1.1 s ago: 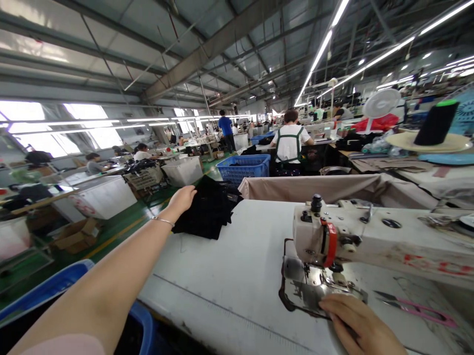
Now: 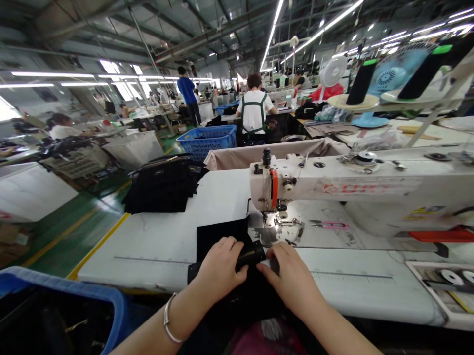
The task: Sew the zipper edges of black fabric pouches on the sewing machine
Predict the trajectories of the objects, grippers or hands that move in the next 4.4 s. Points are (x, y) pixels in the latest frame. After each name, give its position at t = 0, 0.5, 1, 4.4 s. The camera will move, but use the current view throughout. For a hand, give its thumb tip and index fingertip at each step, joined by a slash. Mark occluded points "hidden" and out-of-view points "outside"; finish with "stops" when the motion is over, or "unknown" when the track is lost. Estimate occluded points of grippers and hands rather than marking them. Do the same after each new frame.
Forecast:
black fabric zipper pouch: (228, 258) (231, 265) (256, 287) (241, 236)
left hand: (244, 267)/(246, 250) (238, 267)/(241, 265) (252, 268)/(251, 259) (262, 212)/(263, 209)
right hand: (264, 265)/(268, 261) (264, 274)/(267, 269) (272, 277)/(275, 281) (267, 244)/(258, 233)

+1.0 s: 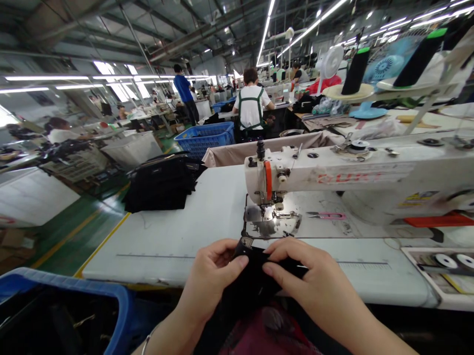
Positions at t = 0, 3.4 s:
black fabric zipper pouch: (253, 276) (240, 230)
left hand: (249, 258)/(248, 250) (260, 207)/(261, 204)
right hand: (269, 266)/(272, 270) (266, 237)/(257, 227)

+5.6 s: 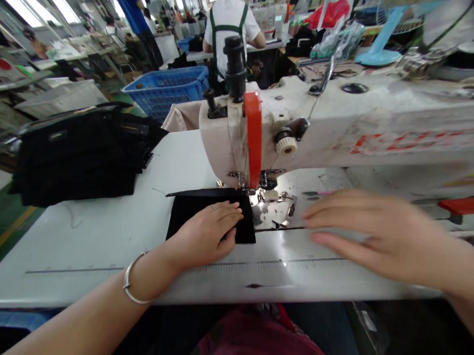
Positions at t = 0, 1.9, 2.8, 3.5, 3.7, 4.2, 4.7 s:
black fabric zipper pouch: (207, 215) (209, 217) (208, 213) (209, 203) (210, 203) (210, 204) (208, 199)
left hand: (234, 233)/(247, 217) (235, 234)/(254, 218) (240, 229)/(254, 215) (241, 226)/(251, 223) (242, 225)/(250, 222) (243, 224)/(252, 223) (240, 220)/(250, 220)
right hand: (292, 233)/(286, 229) (280, 191)/(278, 188) (262, 241)/(256, 243) (266, 234)/(256, 237) (269, 233)/(259, 237) (270, 229)/(260, 235) (266, 227)/(249, 221)

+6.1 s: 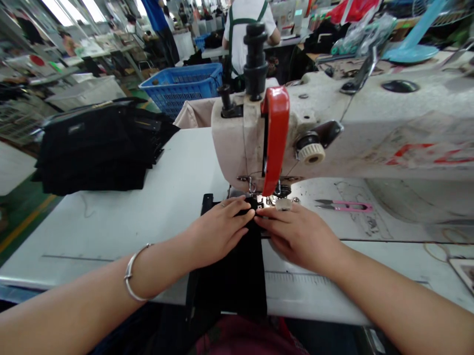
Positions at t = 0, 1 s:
black fabric zipper pouch: (231, 261) (220, 233)
left hand: (248, 228)/(257, 217) (195, 244)/(203, 248)
right hand: (274, 232)/(256, 222) (245, 228)/(249, 224)

